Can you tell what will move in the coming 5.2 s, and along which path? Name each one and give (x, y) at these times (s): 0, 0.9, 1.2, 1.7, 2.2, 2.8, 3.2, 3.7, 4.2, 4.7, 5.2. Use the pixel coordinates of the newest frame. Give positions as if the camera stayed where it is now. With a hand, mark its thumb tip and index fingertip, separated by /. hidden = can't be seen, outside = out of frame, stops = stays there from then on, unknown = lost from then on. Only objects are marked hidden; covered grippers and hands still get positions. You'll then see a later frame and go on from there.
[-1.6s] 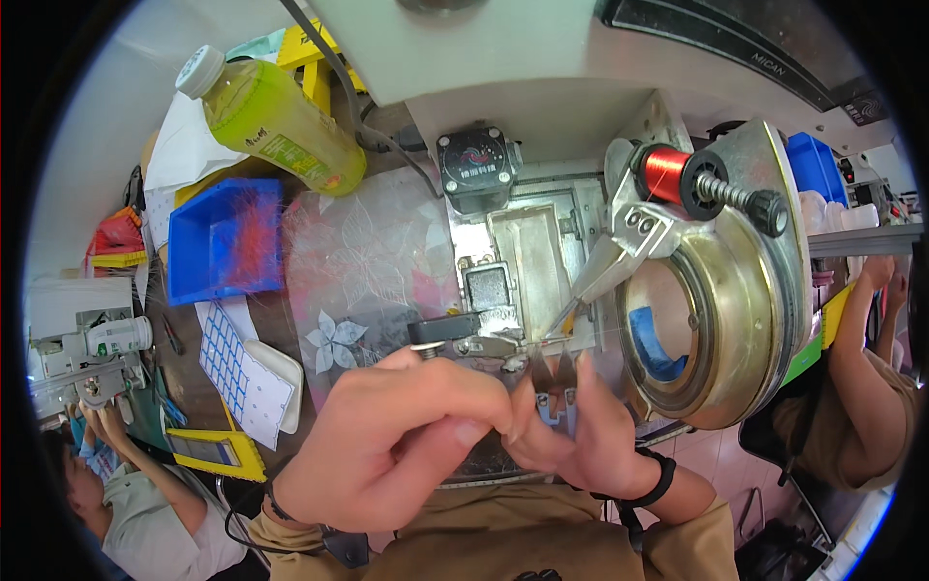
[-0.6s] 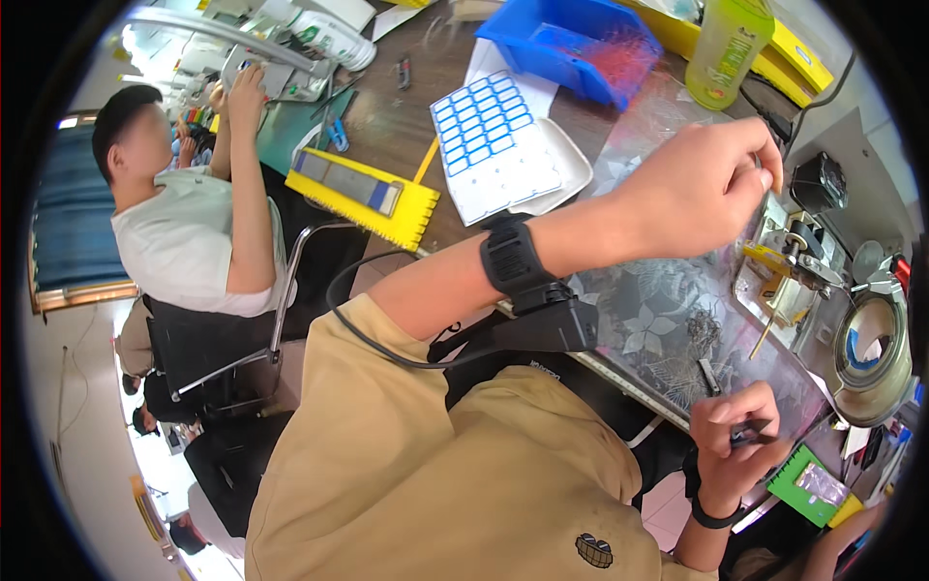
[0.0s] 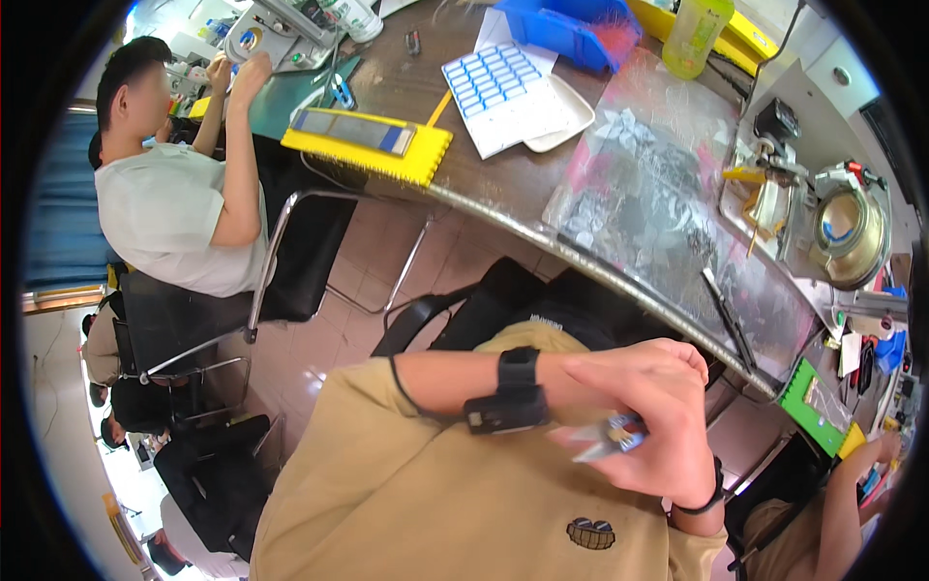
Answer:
blue thread snips: (614, 436) (609, 348) (595, 343) hidden hidden (643, 326) (647, 311) (667, 331) (724, 377) (736, 375) (797, 346)
left hand: (695, 369)/(699, 375) (670, 453)/(662, 445) (594, 498)/(590, 482) (736, 519)/(720, 535) (860, 280)/(879, 283) (781, 82)/(804, 94) (812, 164)/(822, 169) (726, 153)/(728, 157) outside outside (710, 197)/(731, 158)
right hand: (566, 435)/(574, 375) (560, 368)/(592, 345) (552, 369)/(585, 358) (594, 366)/(575, 337) (556, 354)/(578, 317) (566, 316)/(595, 257) (588, 290)/(595, 271) (613, 319)/(619, 291) (684, 364)/(683, 341) (701, 363)/(701, 343) (781, 352)/(809, 333)

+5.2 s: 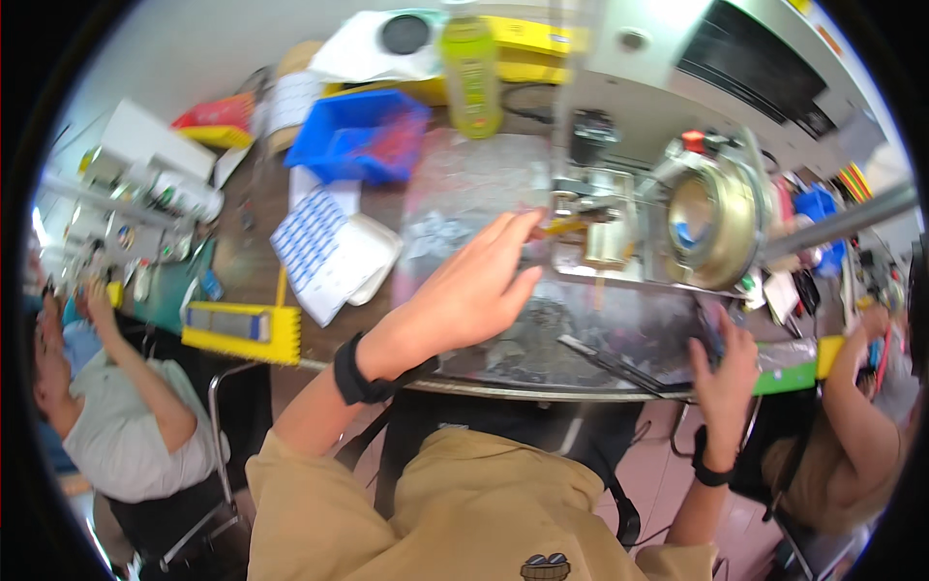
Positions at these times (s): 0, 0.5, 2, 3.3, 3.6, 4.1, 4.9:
left hand: (533, 273)/(545, 216) (549, 254)/(537, 194) (482, 88)/(469, 119) (235, 61)/(246, 64) (107, 79)/(115, 76) (221, 141)/(216, 99) (555, 254)/(562, 207)
right hand: (698, 347)/(722, 311) (585, 275)/(582, 266) (626, 218)/(633, 217) (631, 214)/(636, 215) (634, 221)/(638, 218) (618, 214)/(626, 214) (611, 220)/(616, 219)

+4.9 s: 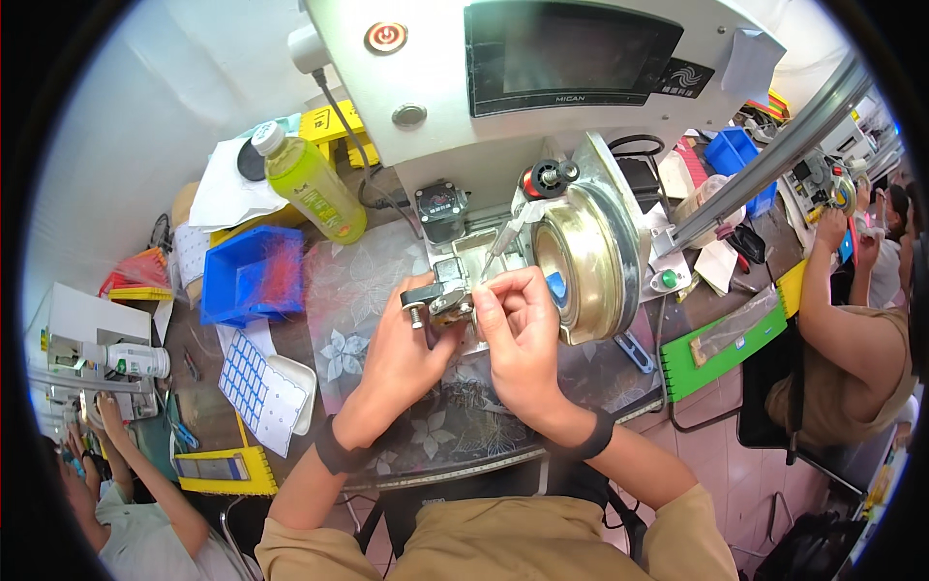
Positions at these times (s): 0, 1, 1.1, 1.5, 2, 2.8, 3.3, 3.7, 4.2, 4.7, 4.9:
small translucent glue bottle: hidden hidden hidden hidden hidden (756, 188) (861, 309) (603, 334) (604, 340) (572, 333) (566, 349)
thin fishing line with small hook: (476, 289) (498, 365) (496, 361) (492, 358) (499, 360) (477, 361) (504, 360) (506, 359) (508, 360) (508, 357) hidden
left hand: (452, 333)/(442, 284) (460, 394)/(452, 363) (482, 392)/(474, 371) (485, 371)/(476, 364) (484, 360)/(485, 355) (464, 359)/(470, 353) (485, 361)/(483, 353) (487, 361)/(484, 354) (493, 361)/(482, 352) (490, 357)/(484, 349) (442, 367)/(431, 348)
right hand: (475, 298)/(483, 291) (505, 367)/(516, 358) (505, 365)/(514, 356) (498, 365)/(506, 355) (496, 418)/(501, 410) (740, 184)/(756, 168) unknown

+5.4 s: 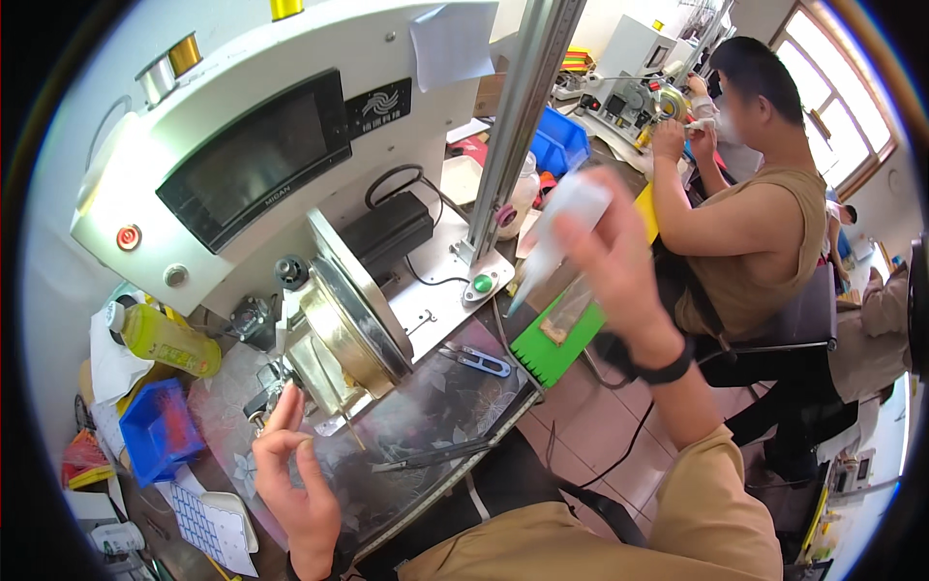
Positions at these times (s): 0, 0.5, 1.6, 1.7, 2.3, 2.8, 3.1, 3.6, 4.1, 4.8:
black utility knife: (433, 458) (433, 458) (414, 462) (416, 461) (443, 491) (439, 479) (400, 474) (382, 468) (370, 469) (372, 476)
small translucent glue bottle: (563, 228) (551, 112) hidden hidden hidden hidden hidden hidden hidden hidden
left hand: (301, 442)/(302, 440) (297, 448)/(296, 444) (315, 437)/(308, 429) (316, 436)/(308, 428) (314, 440)/(308, 434) (316, 442)/(309, 436) (317, 446)/(310, 439) (326, 446)/(312, 438) stops
right hand: (545, 226)/(549, 194) (538, 102)/(547, 95) (442, 462)/(445, 443) (443, 462)/(446, 442) (468, 484)/(431, 487) (453, 518)/(414, 470) (423, 526)/(386, 466) (383, 520)/(363, 466) (368, 519)/(354, 461) (355, 530)/(349, 468)

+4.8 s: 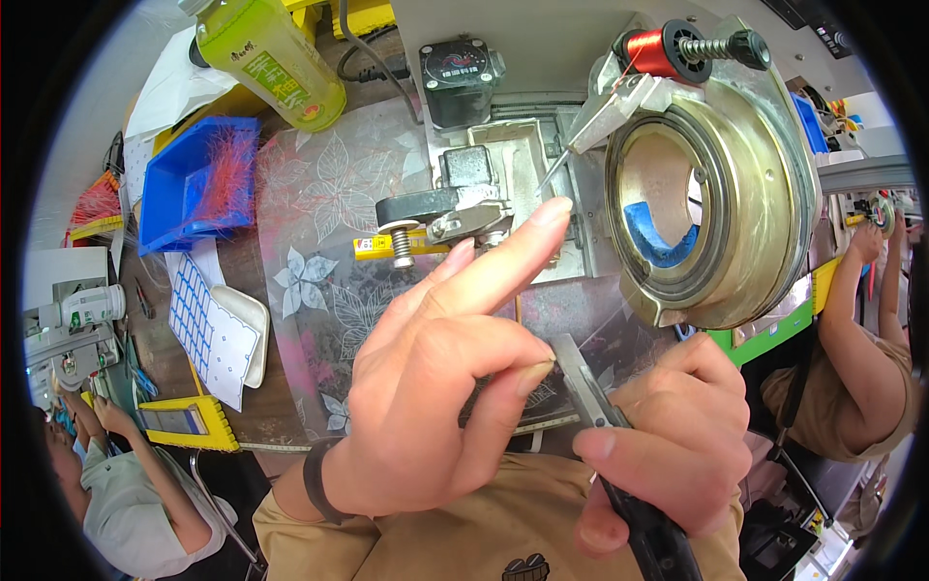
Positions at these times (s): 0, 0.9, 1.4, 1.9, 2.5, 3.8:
black utility knife: (621, 465) (588, 397) (578, 378) stops
left hand: (540, 356)/(520, 336) (479, 259)/(476, 255) (524, 159)/(514, 164) (563, 186)/(582, 97) (549, 179)/(567, 97) (657, 432)/(701, 398)
right hand: (530, 531)/(584, 430) (597, 368)/(572, 331) (692, 256)/(705, 234) (638, 205)/(633, 171) (642, 206)/(636, 174) (791, 435)/(780, 443)

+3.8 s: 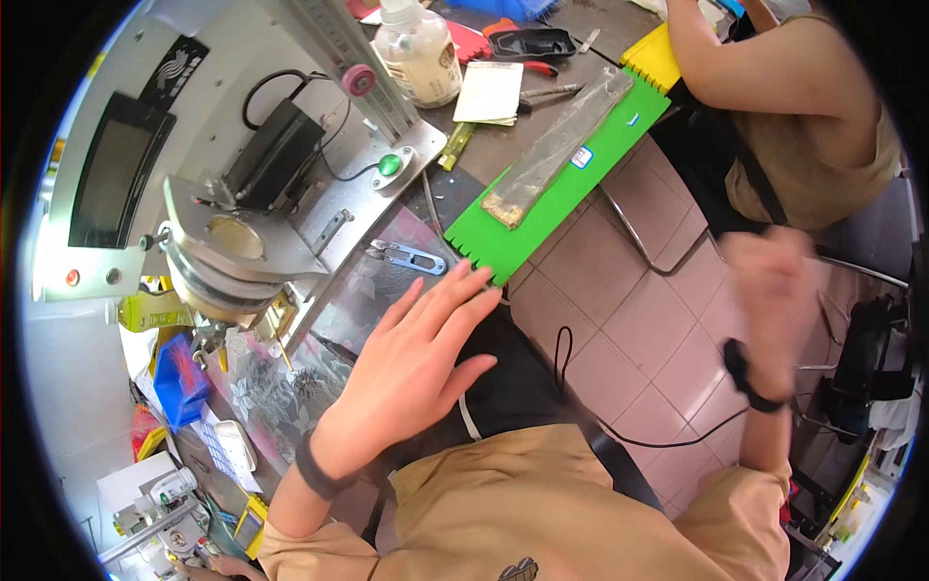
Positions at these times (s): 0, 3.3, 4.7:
left hand: (482, 370)/(497, 307) (583, 399)/(598, 379) (326, 397)/(318, 394)
right hand: (702, 247)/(703, 269) (744, 288)/(736, 185) (370, 378)/(336, 360)

